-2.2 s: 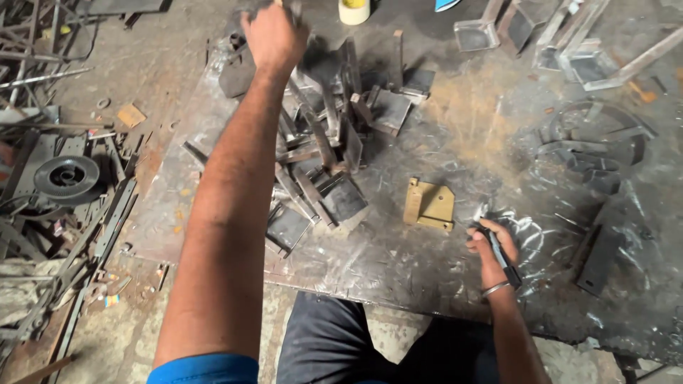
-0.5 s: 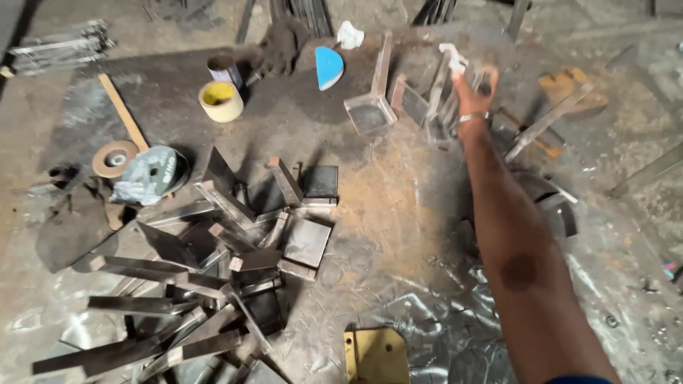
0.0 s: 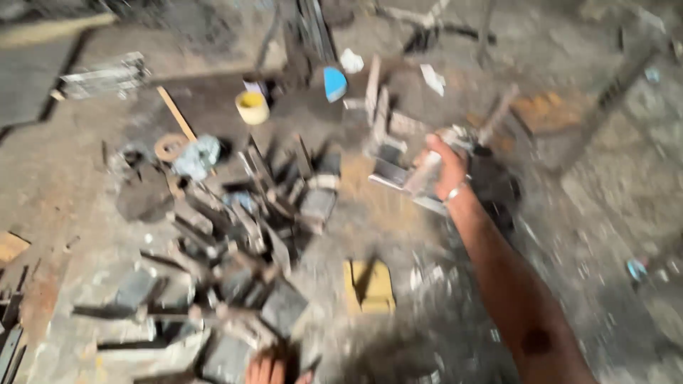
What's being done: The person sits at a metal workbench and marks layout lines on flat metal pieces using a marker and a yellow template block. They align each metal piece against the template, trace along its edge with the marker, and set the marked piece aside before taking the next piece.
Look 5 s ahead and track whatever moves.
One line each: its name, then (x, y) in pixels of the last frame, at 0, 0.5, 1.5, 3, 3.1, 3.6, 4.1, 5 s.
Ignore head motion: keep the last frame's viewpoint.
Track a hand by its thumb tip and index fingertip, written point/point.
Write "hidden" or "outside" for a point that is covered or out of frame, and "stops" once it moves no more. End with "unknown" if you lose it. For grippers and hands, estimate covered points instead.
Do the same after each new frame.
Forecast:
black marker pen: hidden hidden (409, 331) (405, 327) (393, 326) (382, 347) (409, 364) (378, 352)
yellow template bracket: (369, 286) (369, 286) (362, 289) (360, 345) (356, 348) (369, 345) (371, 351) (360, 351)
steel bracket with square plate: (430, 194) (445, 243) (403, 318) (390, 309) (370, 315) (344, 324) (353, 321) (347, 317)
steel bracket with square plate: (395, 174) (411, 233) stops
left hand: (302, 383)/(282, 361) outside/(296, 379) (354, 333)/(333, 305) (330, 355)/(324, 322) (334, 349)/(326, 312) (344, 341)/(328, 314) (348, 344)/(327, 306) (346, 348)/(330, 310)
right hand: (432, 142)/(435, 143) (440, 205)/(436, 217) (399, 311)/(411, 301) (385, 302)/(395, 289) (370, 303)/(377, 289) (355, 332)/(353, 316) (385, 348)/(386, 327) (366, 350)/(364, 311)

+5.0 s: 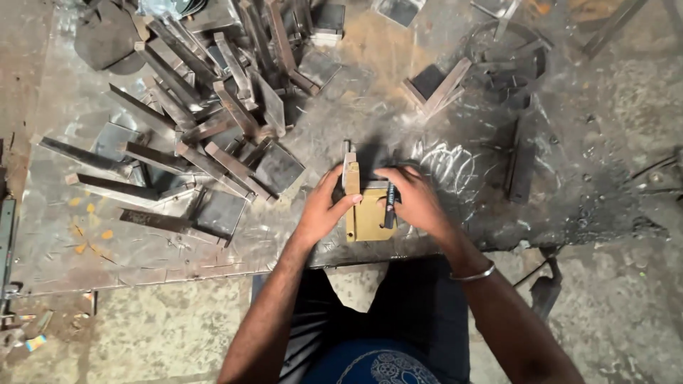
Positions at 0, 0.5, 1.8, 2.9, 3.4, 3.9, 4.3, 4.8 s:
black marker pen: (390, 205) (398, 196) (448, 193) hidden outside (467, 178) (397, 198) (391, 202)
yellow template bracket: (366, 213) (379, 208) (385, 204) (385, 202) (385, 203) (387, 201) (383, 203) (376, 207)
steel bracket with square plate: (363, 171) (374, 161) (382, 155) (379, 155) (379, 155) (382, 154) (379, 153) (376, 155)
left hand: (360, 197)/(346, 163) (369, 192)/(358, 160) (372, 189)/(361, 164) (373, 189)/(359, 161) (372, 188)/(360, 159) (374, 188)/(361, 159) (375, 189)/(363, 158) (369, 191)/(364, 164)
right hand: (379, 203)/(381, 166) (391, 190)/(394, 169) (426, 177)/(445, 150) outside outside/(592, 240) (438, 164)/(448, 136) (392, 186)/(392, 161) (384, 189)/(386, 168)

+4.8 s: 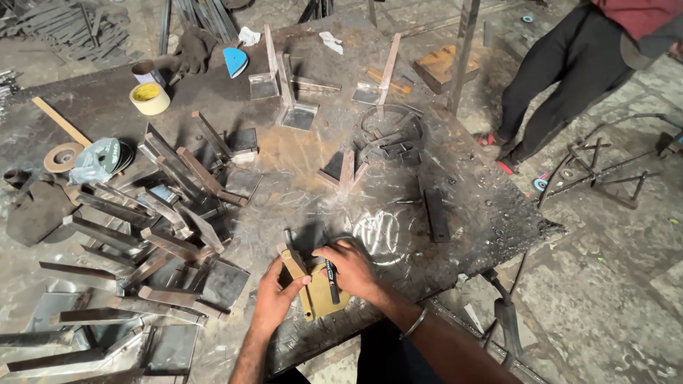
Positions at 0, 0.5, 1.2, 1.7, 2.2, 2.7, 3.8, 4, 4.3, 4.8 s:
black marker pen: (332, 281) (363, 265) (330, 221) (327, 230) (340, 278) (341, 274) (315, 272) stops
steel bracket with square plate: (304, 244) (301, 246) (305, 242) (305, 244) (303, 238) (304, 238) (297, 243) (299, 242) (298, 242) (289, 242)
left hand: (309, 278)/(297, 255) (308, 277)/(283, 252) (310, 270)/(288, 262) (308, 275)/(287, 265) (307, 269)/(287, 261) (306, 272)/(292, 263) (305, 273)/(286, 263) (307, 274)/(288, 265) (305, 272)/(285, 265) (301, 272)/(280, 265)
right hand: (322, 271)/(316, 252) (346, 256)/(351, 237) (298, 225)/(280, 184) (293, 225)/(289, 200) (327, 264)/(333, 244) (329, 266)/(334, 248) (320, 264)/(308, 247) (321, 266)/(308, 251) (324, 269)/(305, 251) (314, 269)/(303, 253)

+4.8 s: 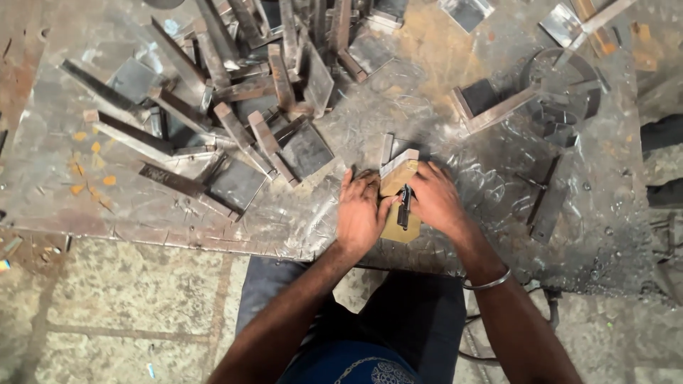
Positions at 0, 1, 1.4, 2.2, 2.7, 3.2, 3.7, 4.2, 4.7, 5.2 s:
black marker pen: (404, 207) (404, 201) (403, 202) (400, 203) (404, 205) (405, 205) (404, 206) (493, 184) (469, 191) (467, 193)
yellow template bracket: (399, 217) (404, 221) (399, 217) (399, 214) (395, 215) (392, 215) (395, 216) (406, 209) (412, 207) (413, 206)
left hand: (396, 197)/(378, 177) (398, 194)/(382, 168) (403, 184)/(392, 128) (389, 200)/(386, 160) (397, 195)/(373, 172) (396, 195)/(377, 158) (390, 200)/(392, 162) stops
right hand: (402, 198)/(402, 177) (405, 196)/(407, 173) (400, 198)/(405, 175) (404, 197)/(402, 175) (403, 194)/(401, 174) (398, 196)/(404, 176) (397, 199)/(400, 176) (464, 179)/(457, 171) (439, 191)/(440, 185) (434, 192)/(436, 189)

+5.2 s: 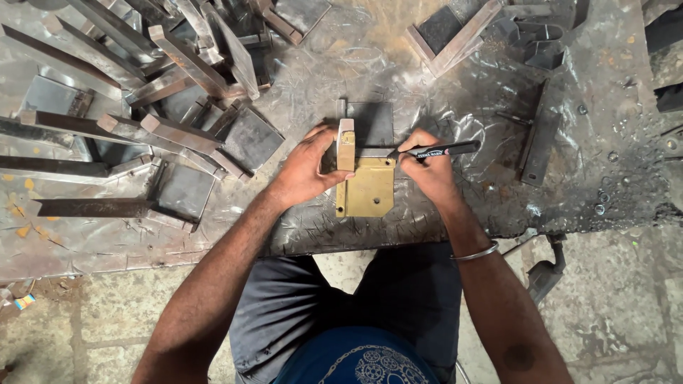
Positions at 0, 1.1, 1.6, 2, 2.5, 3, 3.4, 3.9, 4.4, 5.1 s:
black marker pen: (438, 151) (438, 152) (437, 150) (438, 151) (427, 171) (361, 220) (352, 149) (436, 196) (387, 188) (386, 199)
yellow template bracket: (365, 187) (361, 189) (360, 189) (359, 189) (360, 189) (340, 196) (334, 174) (338, 163) (336, 149) (352, 141)
steel bracket with square plate: (364, 130) (362, 131) (361, 131) (361, 131) (364, 129) (260, 146) (307, 228) (367, 225) (361, 210) (358, 202)
left hand: (351, 176)/(346, 133) (351, 177)/(345, 135) (350, 178)/(344, 134) (349, 178)/(343, 134) (351, 174)/(343, 126) (293, 149)/(278, 145) (290, 200)/(280, 219) (365, 203)/(355, 210) (367, 166)/(353, 152) (368, 154)/(343, 118)
right hand: (402, 157)/(403, 154) (402, 157)/(402, 155) (401, 153)/(402, 150) (401, 156)/(402, 156) (401, 152)/(402, 138) (347, 201)/(360, 175) (334, 138)/(336, 120) (408, 178)/(409, 159) (368, 181)/(375, 156) (368, 185)/(372, 159)

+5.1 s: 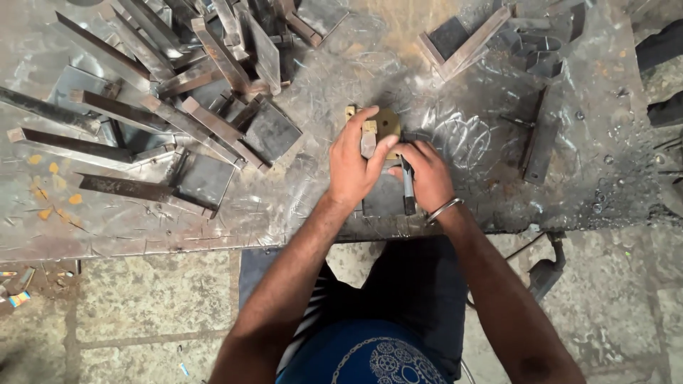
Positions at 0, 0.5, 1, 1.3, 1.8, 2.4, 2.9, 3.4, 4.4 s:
black marker pen: (408, 186) (408, 183) (429, 184) (415, 191) (392, 186) (383, 184) (377, 183) stops
yellow template bracket: (378, 128) (374, 134) (376, 131) (377, 129) (372, 127) (369, 128) (369, 127) (365, 125) (363, 125)
steel bracket with square plate: (382, 187) (377, 187) (377, 185) (378, 185) (372, 185) (366, 177) (360, 172) (354, 167) (361, 172)
left hand: (393, 139)/(371, 105) (367, 179)/(354, 137) (366, 178)/(356, 134) (368, 178)/(357, 133) (365, 179)/(351, 134) (365, 162)/(343, 151) (360, 155)/(333, 155) (356, 156)/(330, 153) (361, 156)/(334, 156)
right hand: (390, 172)/(394, 147) (390, 172)/(392, 148) (408, 167)/(421, 148) (400, 171)/(412, 155) (377, 174)/(380, 148) (377, 166)/(375, 149) (373, 163)/(372, 148) stops

